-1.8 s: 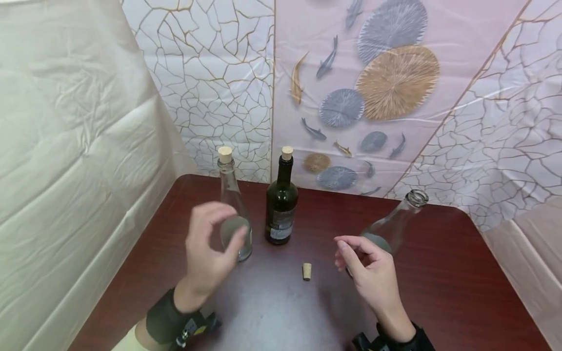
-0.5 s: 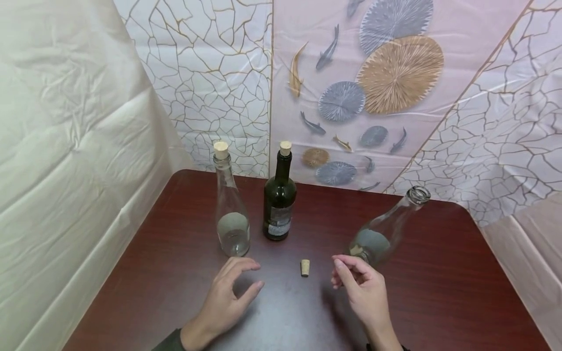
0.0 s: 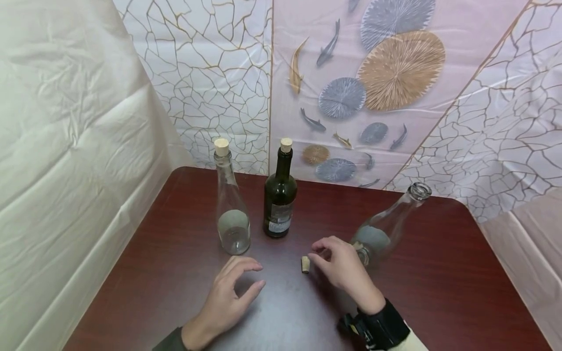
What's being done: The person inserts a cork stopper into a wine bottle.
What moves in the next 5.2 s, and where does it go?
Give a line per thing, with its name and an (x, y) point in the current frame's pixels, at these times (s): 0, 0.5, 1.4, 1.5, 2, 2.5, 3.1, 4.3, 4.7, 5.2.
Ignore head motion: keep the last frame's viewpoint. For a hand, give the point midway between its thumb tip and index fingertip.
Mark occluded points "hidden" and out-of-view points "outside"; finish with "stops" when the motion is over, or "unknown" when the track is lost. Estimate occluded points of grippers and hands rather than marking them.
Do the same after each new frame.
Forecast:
tan cork stopper: (305, 263) (304, 265) (301, 257) (301, 255) (302, 251) (300, 253) (298, 259) (300, 269) (311, 271) hidden
left hand: (268, 273) (268, 274) (275, 272) (278, 269) (299, 255) (301, 256) (296, 261) (301, 268) (335, 244) (401, 210)
right hand: (316, 252) (308, 258) (308, 250) (308, 248) (312, 247) (311, 250) (318, 245) (310, 265) (317, 268) (324, 271)

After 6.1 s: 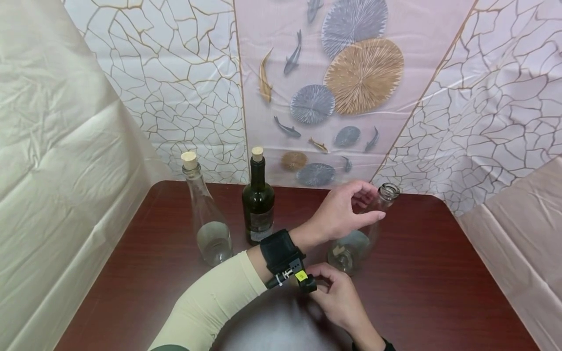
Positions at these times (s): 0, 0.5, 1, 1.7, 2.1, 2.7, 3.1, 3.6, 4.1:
tan cork stopper: hidden hidden (299, 296) (307, 297) (317, 273) (322, 239) (320, 223) (318, 206) (304, 207)
clear glass bottle: (359, 234) (346, 233) (307, 243) (292, 257) stops
left hand: (384, 205) (367, 204) (328, 210) (308, 225) (307, 227) stops
right hand: (306, 278) (305, 281) (309, 294) (317, 292) (325, 268) (331, 238) (327, 220) (324, 200) (308, 203)

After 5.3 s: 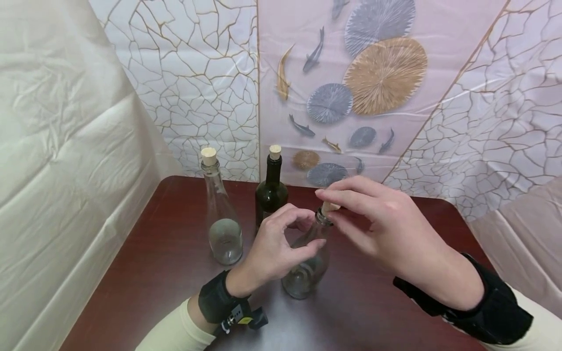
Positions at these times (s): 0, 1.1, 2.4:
right hand: (330, 207) (335, 211) (356, 209)

